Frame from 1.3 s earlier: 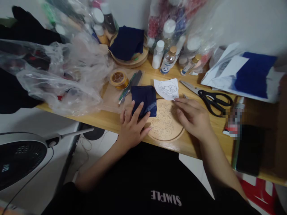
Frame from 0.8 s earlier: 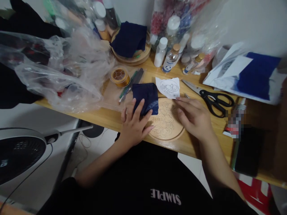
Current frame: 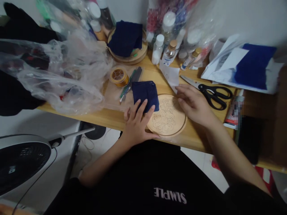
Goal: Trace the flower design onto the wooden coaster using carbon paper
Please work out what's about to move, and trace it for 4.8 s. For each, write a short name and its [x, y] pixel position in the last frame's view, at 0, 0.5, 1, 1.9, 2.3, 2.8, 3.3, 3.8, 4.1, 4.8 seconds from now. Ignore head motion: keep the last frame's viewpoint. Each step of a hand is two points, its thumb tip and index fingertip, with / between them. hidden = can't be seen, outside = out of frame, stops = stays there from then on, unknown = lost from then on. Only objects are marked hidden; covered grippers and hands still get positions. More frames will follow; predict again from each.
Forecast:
white paper with flower design: [171, 76] [181, 77] [199, 90] [196, 94] [195, 94] [193, 94] [194, 94] [193, 93] [192, 92] [166, 80]
small dark blue carbon paper: [145, 96] [147, 92] [150, 94] [150, 91] [150, 88] [152, 92] [154, 94] [156, 94] [155, 93] [152, 94]
left hand: [163, 136]/[154, 106] [150, 128]/[148, 105] [146, 128]/[150, 111] [154, 129]/[150, 105] [150, 129]/[148, 103] [152, 134]/[151, 107] [155, 135]/[155, 114] [156, 132]/[153, 110] [155, 128]/[151, 108] [155, 127]/[150, 107]
right hand: [179, 100]/[172, 88] [185, 107]/[180, 92] [190, 119]/[191, 105] [182, 123]/[194, 110] [181, 123]/[193, 109] [180, 124]/[191, 109] [180, 123]/[189, 108] [180, 123]/[189, 108] [179, 124]/[189, 110] [168, 110]/[170, 95]

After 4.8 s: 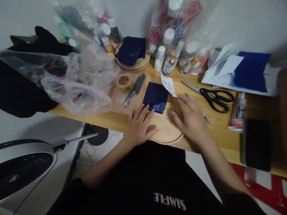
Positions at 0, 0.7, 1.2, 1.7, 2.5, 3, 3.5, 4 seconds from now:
white paper with flower design: [168, 85] [161, 107] [165, 103] [162, 109] [159, 110] [160, 105] [157, 106] [157, 107]
right hand: [171, 113]/[172, 99] [172, 130]/[170, 118] [176, 127]/[173, 115] [172, 130]/[170, 124] [165, 121]/[158, 113] [168, 114]/[163, 108] [165, 117]/[159, 112] [164, 118]/[159, 114]

